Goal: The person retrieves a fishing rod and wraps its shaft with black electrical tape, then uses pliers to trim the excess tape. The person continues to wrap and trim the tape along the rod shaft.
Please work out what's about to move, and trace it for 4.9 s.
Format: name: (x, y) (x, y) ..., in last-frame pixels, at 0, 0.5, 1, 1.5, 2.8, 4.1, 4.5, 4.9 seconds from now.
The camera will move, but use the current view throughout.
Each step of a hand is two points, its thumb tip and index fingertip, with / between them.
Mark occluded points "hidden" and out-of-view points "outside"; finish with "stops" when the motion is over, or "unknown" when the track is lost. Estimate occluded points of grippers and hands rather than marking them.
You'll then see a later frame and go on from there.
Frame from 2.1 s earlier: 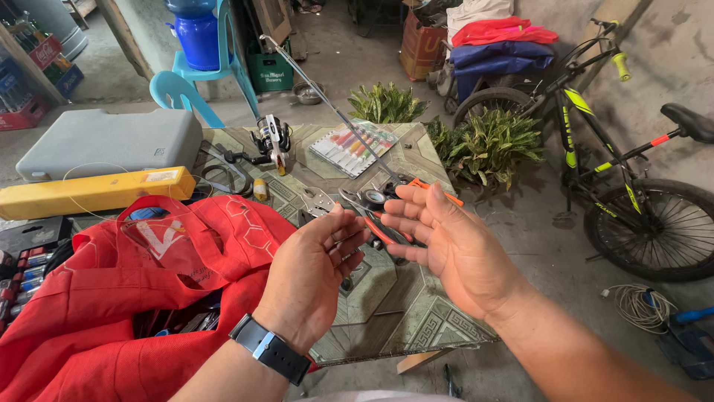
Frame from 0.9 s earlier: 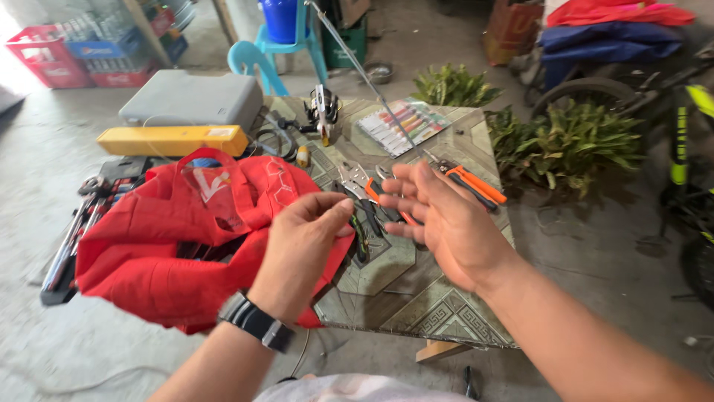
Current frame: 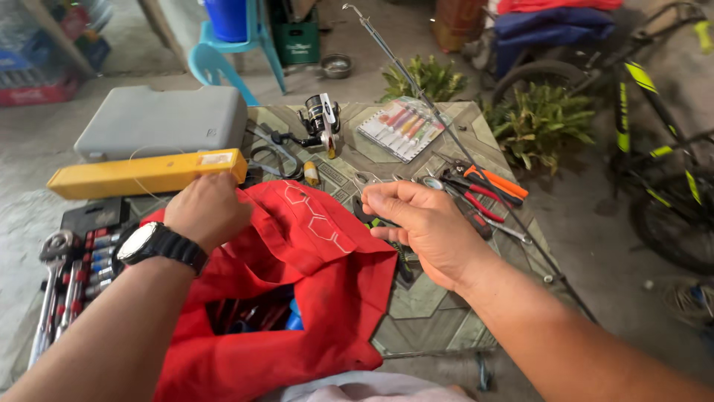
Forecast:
red fabric tote bag: (273, 296) (273, 296) (273, 296) (259, 286) (219, 249) outside hidden hidden
left hand: (243, 199)/(235, 190) (244, 78)/(243, 84) (317, 162)/(341, 152) (202, 185)/(155, 198) (131, 146)/(150, 164) unknown
right hand: (379, 197)/(364, 198) (360, 199)/(350, 200) (375, 207)/(365, 208) (347, 258)/(360, 223) (313, 158)/(301, 154) outside unknown

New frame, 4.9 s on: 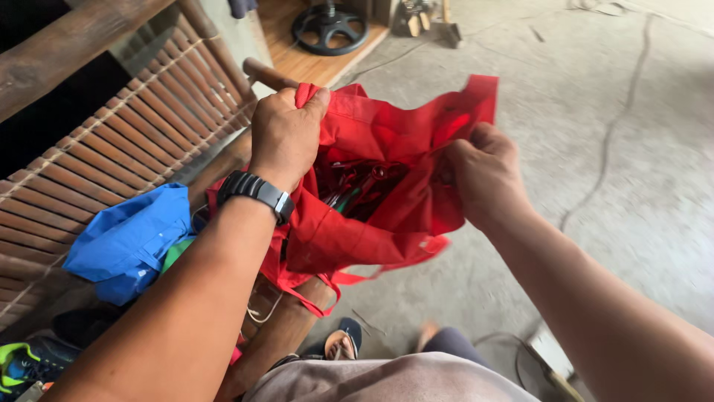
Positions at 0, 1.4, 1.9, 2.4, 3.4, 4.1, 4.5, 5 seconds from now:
red fabric tote bag: (374, 184) (296, 199) (381, 173) (381, 173) hidden hidden hidden hidden
left hand: (325, 90)/(321, 112) (258, 149)/(248, 156) (490, 154)/(486, 153) outside unknown
right hand: (447, 144)/(441, 135) (350, 189)/(349, 192) (542, 202)/(538, 208) outside unknown

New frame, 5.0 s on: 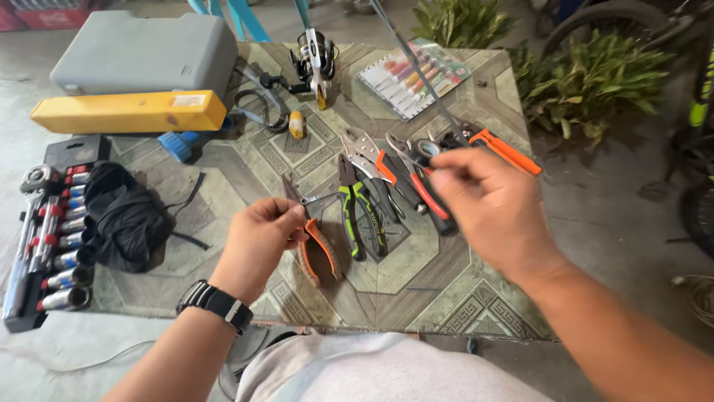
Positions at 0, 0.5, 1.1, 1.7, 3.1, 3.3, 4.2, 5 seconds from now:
black fishing rod: (460, 134) (439, 154) (439, 155) (445, 148) stops
roll of black electrical tape: (427, 150) (427, 150) (427, 150) (447, 114) (352, 159) (343, 169) (345, 174) (343, 80)
left hand: (299, 206)/(303, 213) (334, 76)/(345, 77) (362, 46)/(370, 57) (350, 137)/(357, 145) (346, 142)/(341, 122) (343, 141)/(343, 122) (349, 137)/(350, 137) (361, 78)/(363, 78)
right hand: (440, 184)/(439, 168) (403, 117)/(405, 98) (483, 136)/(479, 132) (458, 125)/(460, 109) (350, 184)/(370, 176) (362, 165)/(363, 128) (364, 123)/(362, 112) (386, 57)/(389, 55)

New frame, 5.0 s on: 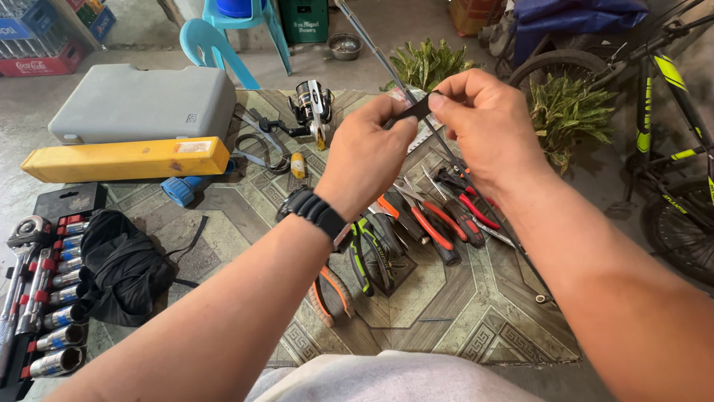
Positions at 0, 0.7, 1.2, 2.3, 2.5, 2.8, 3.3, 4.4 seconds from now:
roll of black electrical tape: (396, 121) hidden hidden hidden hidden hidden hidden (446, 117)
left hand: (413, 119)/(410, 118) (408, 122)/(408, 133) (405, 128)/(406, 124) (412, 121)/(407, 120) (408, 125)/(404, 132) (403, 125)/(402, 125) (406, 122)/(401, 116) (420, 114)/(415, 114)
right hand: (432, 100)/(434, 98) (436, 100)/(431, 106) (431, 108)/(426, 116) (424, 122)/(421, 129) (424, 122)/(421, 133) (426, 122)/(421, 133) (433, 123)/(427, 129) (447, 97)/(437, 96)

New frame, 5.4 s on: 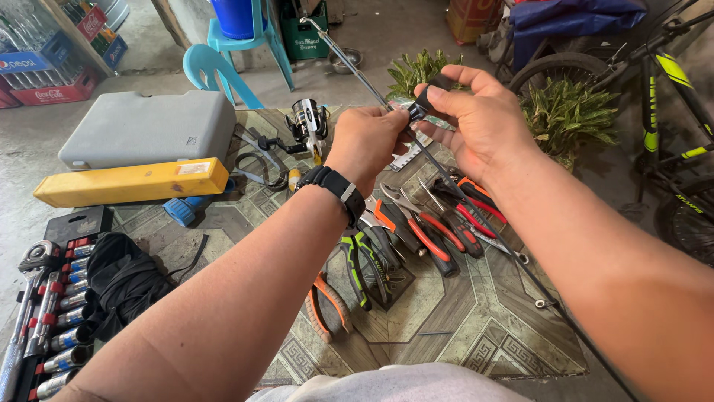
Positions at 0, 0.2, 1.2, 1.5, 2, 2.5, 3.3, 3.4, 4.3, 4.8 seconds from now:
black fishing rod: (448, 179) (447, 179) (455, 190) (455, 188) (460, 189) (452, 191) (466, 203) (466, 204) (456, 198) (449, 195)
roll of black electrical tape: (433, 95) (436, 90) (392, 166) (390, 161) (403, 147) (426, 126) (460, 107) (460, 109) (399, 167) (390, 181)
left hand: (405, 109)/(409, 125) (403, 112)/(404, 127) (408, 132)/(402, 136) (409, 139)/(400, 138) (410, 134)/(403, 118) (402, 143)/(399, 142) (422, 123)/(434, 124) (425, 122)/(437, 125) (412, 127)/(412, 138) (401, 153)/(402, 163)
right hand: (436, 89)/(445, 69) (437, 94)/(448, 69) (423, 157)/(420, 152) (425, 153)/(420, 152) (429, 149)/(426, 153) (426, 162)/(423, 161) (445, 152)/(439, 155) (446, 153)/(439, 155) (427, 166)/(422, 171) (427, 164)/(421, 171)

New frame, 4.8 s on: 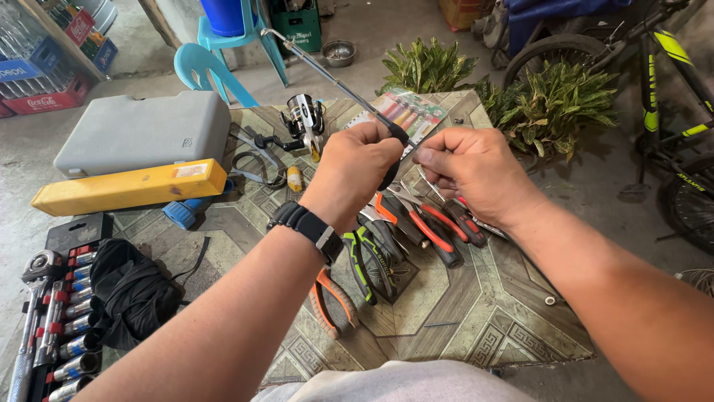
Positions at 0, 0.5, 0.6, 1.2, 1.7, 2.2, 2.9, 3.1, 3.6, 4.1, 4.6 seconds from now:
black fishing rod: (448, 184) (447, 187) (448, 187) (445, 181) (445, 180) (449, 179) (454, 172) (451, 169) (458, 172) (448, 167) (459, 162)
roll of black electrical tape: (388, 173) hidden hidden hidden hidden (408, 102) (441, 84) (440, 82) (448, 80) (402, 138) hidden
left hand: (399, 145)/(399, 154) (386, 148)/(388, 140) (387, 147)/(389, 138) (385, 143)/(391, 128) (388, 134)/(388, 121) (402, 125)/(400, 124) (420, 107)/(420, 119) (418, 108)/(417, 120) (411, 105)/(413, 115) (433, 111)/(421, 122) (402, 110)/(398, 121)
right hand: (425, 154)/(419, 161) (414, 161)/(412, 161) (408, 150)/(407, 150) (409, 137)/(404, 142) (417, 130)/(414, 141) (422, 133)/(408, 141) (448, 77)/(432, 73) (447, 78)/(433, 72) (433, 103)/(452, 51) (419, 143)/(420, 106) (423, 126)/(414, 112)

